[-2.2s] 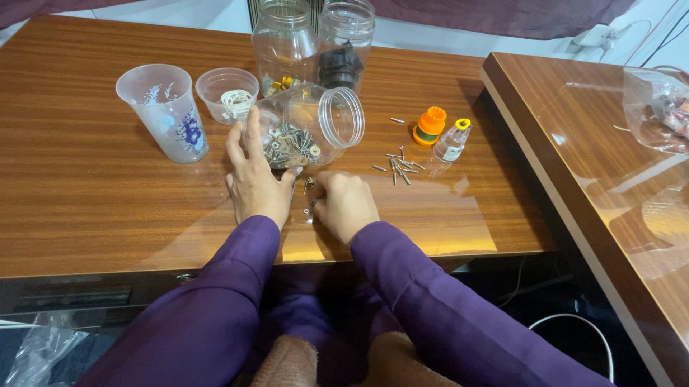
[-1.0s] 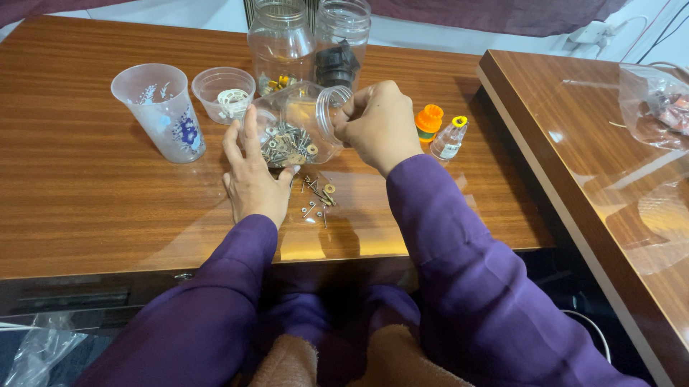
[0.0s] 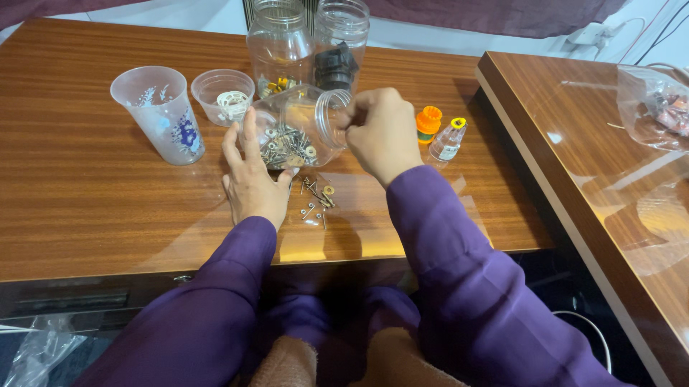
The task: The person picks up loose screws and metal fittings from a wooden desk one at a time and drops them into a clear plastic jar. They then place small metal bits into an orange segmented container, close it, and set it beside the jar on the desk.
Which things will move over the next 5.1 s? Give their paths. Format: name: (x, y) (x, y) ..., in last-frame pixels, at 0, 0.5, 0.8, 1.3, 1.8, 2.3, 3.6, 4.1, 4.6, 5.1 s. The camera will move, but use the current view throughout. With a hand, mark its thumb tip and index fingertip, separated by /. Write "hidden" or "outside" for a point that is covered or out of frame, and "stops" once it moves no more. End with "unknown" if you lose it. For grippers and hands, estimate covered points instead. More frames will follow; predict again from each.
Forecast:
small bunch of screws and fittings: (321, 197) (321, 197) (324, 199) (331, 204) (337, 209) (327, 206) (371, 130) hidden hidden hidden
right hand: (355, 126)/(348, 122) (330, 205)/(330, 178) (310, 221)/(298, 183) (327, 209)/(319, 203) (337, 229)/(327, 204) (334, 206)/(332, 202) (381, 107)/(382, 108) (339, 130)/(338, 121) (340, 133)/(339, 124) (378, 148)/(376, 140)

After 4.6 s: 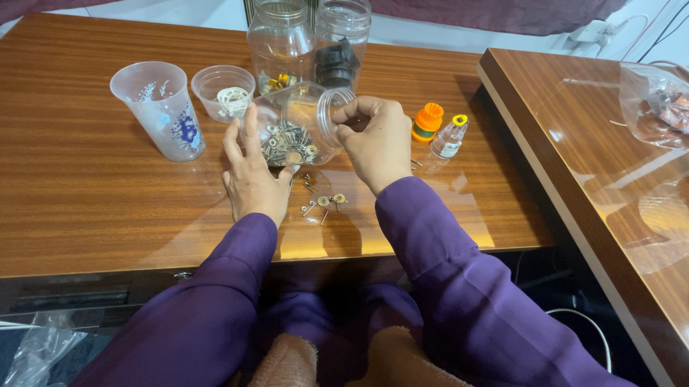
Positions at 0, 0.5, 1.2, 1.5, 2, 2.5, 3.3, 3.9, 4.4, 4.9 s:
right hand: (341, 129)/(340, 120) (378, 144)/(376, 137) (313, 207)/(307, 194) (326, 207)/(319, 201) (325, 205)/(322, 201) (370, 162)/(367, 154) (335, 202)/(335, 180) (332, 214)/(324, 203) (328, 209)/(323, 196) (327, 207)/(332, 200)

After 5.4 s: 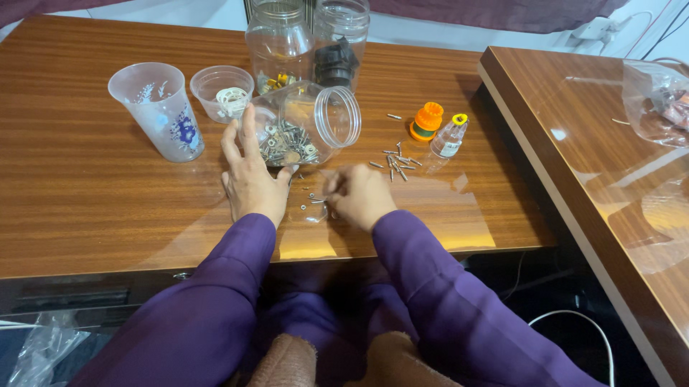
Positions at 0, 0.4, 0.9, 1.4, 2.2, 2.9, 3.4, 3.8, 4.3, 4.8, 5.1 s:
right hand: (331, 198)/(334, 192) (354, 111)/(362, 111) (362, 158)/(363, 150) (324, 218)/(331, 200) (338, 210)/(334, 203) (331, 211)/(333, 203) (364, 121)/(364, 113) (356, 151)/(355, 148) (332, 215)/(322, 206) (334, 206)/(335, 195) (360, 166)/(362, 163)

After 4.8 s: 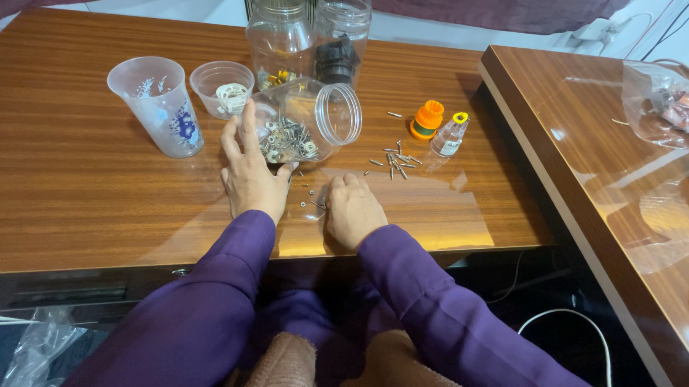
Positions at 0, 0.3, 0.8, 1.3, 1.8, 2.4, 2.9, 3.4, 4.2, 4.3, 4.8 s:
left hand: (291, 169)/(245, 100) (291, 170)/(245, 100) (290, 169)/(245, 102) (287, 171)/(242, 104) (284, 165)/(232, 105) (286, 166)/(233, 104) (285, 165)/(232, 102) (286, 166)/(234, 101) (287, 167)/(236, 102) (287, 167)/(236, 102) (285, 168)/(243, 101)
right hand: (334, 203)/(335, 193) (360, 164)/(363, 160) (358, 117)/(358, 114) (340, 197)/(338, 173) (284, 216)/(289, 169) (306, 208)/(306, 203) (323, 188)/(350, 161) (323, 200)/(320, 197) (343, 202)/(334, 194) (341, 199)/(333, 192) (367, 112)/(364, 106)

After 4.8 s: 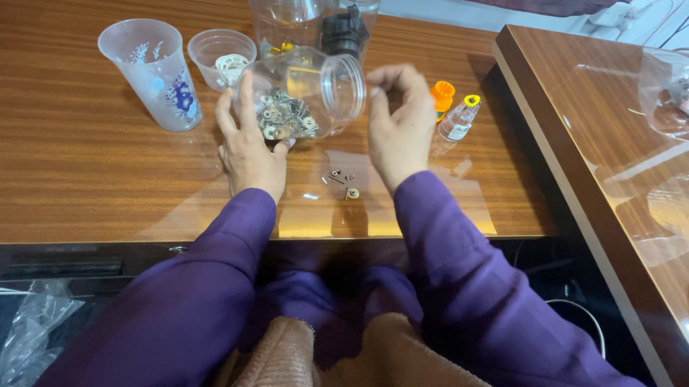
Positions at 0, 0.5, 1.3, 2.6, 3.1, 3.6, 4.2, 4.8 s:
round brass washer: (353, 193) (353, 193) (334, 175) (350, 179) stops
right hand: (377, 89)/(374, 82) (380, 131)/(382, 121) (333, 178)/(335, 164) (365, 159)/(355, 152) (368, 96)/(366, 84) (351, 184)/(357, 176) (344, 182)/(350, 175) (356, 161)/(356, 157)

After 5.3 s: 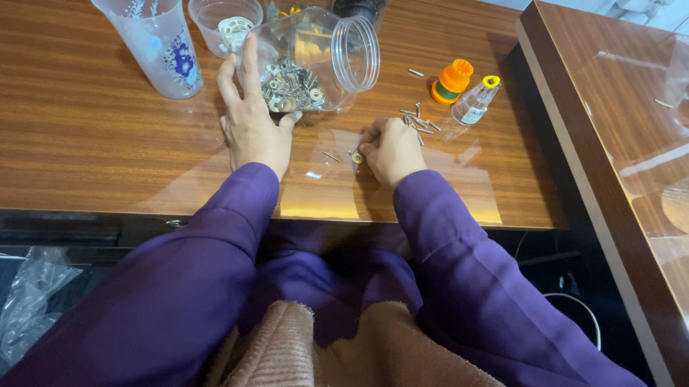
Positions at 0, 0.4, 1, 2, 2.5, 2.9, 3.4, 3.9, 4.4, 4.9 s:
long thin screw: (331, 156) (331, 156) (331, 156) (328, 160) (406, 42) hidden hidden hidden hidden hidden
right hand: (367, 147)/(368, 143) (385, 126)/(382, 123) (353, 152)/(353, 149) (339, 154)/(343, 157) (402, 54)/(401, 52) (368, 39)/(366, 24) (366, 152)/(368, 147) (379, 132)/(376, 130) (358, 157)/(362, 158) (358, 159)/(363, 159)

